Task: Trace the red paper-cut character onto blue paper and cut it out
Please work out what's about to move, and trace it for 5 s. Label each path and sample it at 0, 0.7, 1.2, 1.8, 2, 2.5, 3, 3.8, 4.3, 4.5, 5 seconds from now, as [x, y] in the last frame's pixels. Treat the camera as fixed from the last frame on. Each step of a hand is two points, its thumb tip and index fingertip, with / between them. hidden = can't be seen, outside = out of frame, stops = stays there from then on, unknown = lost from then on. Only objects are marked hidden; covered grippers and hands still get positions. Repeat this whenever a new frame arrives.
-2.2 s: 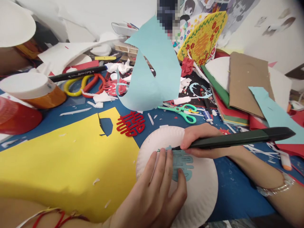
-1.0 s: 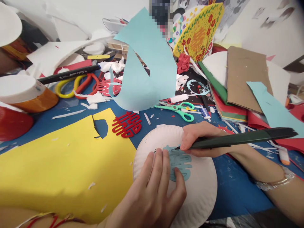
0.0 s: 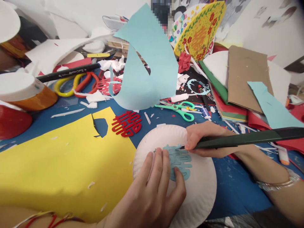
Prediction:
dark green utility knife: [244, 139] [246, 140] [245, 139] [232, 139] [233, 140] [235, 143] [238, 143] [239, 142] [240, 142] [241, 142] [242, 132]
left hand: [175, 190]/[177, 171] [176, 193]/[177, 171] [176, 191]/[177, 171] [177, 193]/[177, 171] [178, 195]/[177, 170] [179, 195]/[177, 171] [178, 195]/[176, 171] [178, 195]/[177, 171] [180, 197]/[178, 172] [181, 198]/[176, 171] [177, 193]/[178, 171]
right hand: [194, 152]/[189, 152] [196, 152]/[191, 154] [197, 151]/[193, 151] [188, 152]/[181, 152] [187, 153]/[181, 152] [188, 154]/[182, 154] [191, 154]/[184, 153] [193, 152]/[188, 153] [195, 152]/[191, 153] [195, 152]/[191, 152] [197, 147]/[192, 144]

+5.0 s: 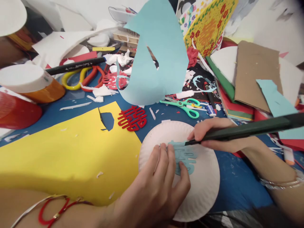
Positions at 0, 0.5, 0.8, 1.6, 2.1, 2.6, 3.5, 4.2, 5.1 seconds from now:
dark green utility knife: [249, 129] [269, 120] [281, 120] [269, 114] [240, 119] [244, 127] [239, 132] [239, 133] [242, 137]
light blue paper-cut character: [182, 158] [185, 157] [184, 156] [185, 143] [188, 148] [186, 156] [183, 150] stops
left hand: [181, 186]/[182, 165] [180, 166]/[175, 162] [180, 171]/[181, 148] [167, 132]/[172, 126] [180, 158]/[180, 160] [198, 218]/[185, 204] [170, 177]/[173, 157] [169, 175]/[170, 157] [168, 175]/[172, 152]
right hand: [202, 143]/[197, 140] [223, 133]/[212, 130] [219, 134]/[210, 130] [234, 125]/[207, 130] [210, 134]/[198, 142] [207, 148]/[193, 153] [186, 145]/[186, 141] [186, 146]/[186, 142] [188, 147]/[189, 144]

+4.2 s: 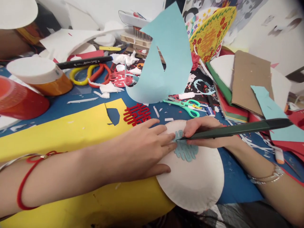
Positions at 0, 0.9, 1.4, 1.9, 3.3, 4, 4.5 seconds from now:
dark green utility knife: [237, 130] [240, 133] [240, 134] [243, 137] [237, 144] [243, 114] [240, 161]
right hand: [188, 142]/[188, 139] [189, 143]/[191, 140] [190, 144]/[192, 141] [194, 152]/[199, 145] [189, 153]/[194, 156] [222, 120]/[208, 122] [189, 125]/[190, 127]

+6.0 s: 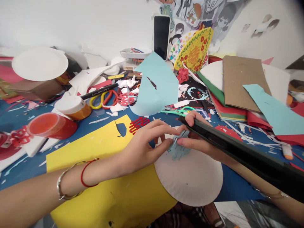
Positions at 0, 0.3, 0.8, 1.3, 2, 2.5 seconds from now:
dark green utility knife: [240, 151] [241, 150] [240, 149] [240, 152] [240, 150] [238, 160]
light blue paper-cut character: [179, 145] [180, 147] [181, 146] [183, 148] [182, 145] [178, 153]
left hand: [170, 141]/[180, 136] [172, 146]/[179, 141] [173, 153]/[178, 144] [172, 150]/[176, 152] [166, 142]/[171, 139] [167, 145]/[172, 137]
right hand: [178, 141]/[192, 128] [179, 139]/[191, 127] [179, 137]/[191, 125] [179, 139]/[190, 127] [182, 135]/[193, 122] [181, 142]/[187, 130]

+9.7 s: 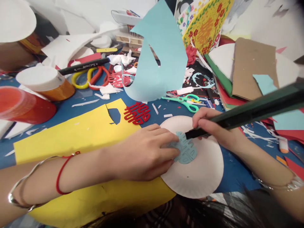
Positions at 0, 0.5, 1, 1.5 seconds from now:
dark green utility knife: [247, 113] [234, 141] [230, 147] [227, 147]
left hand: [175, 160]/[180, 156] [174, 167]/[177, 153] unknown
right hand: [196, 123]/[195, 129] [189, 138]/[193, 138] stops

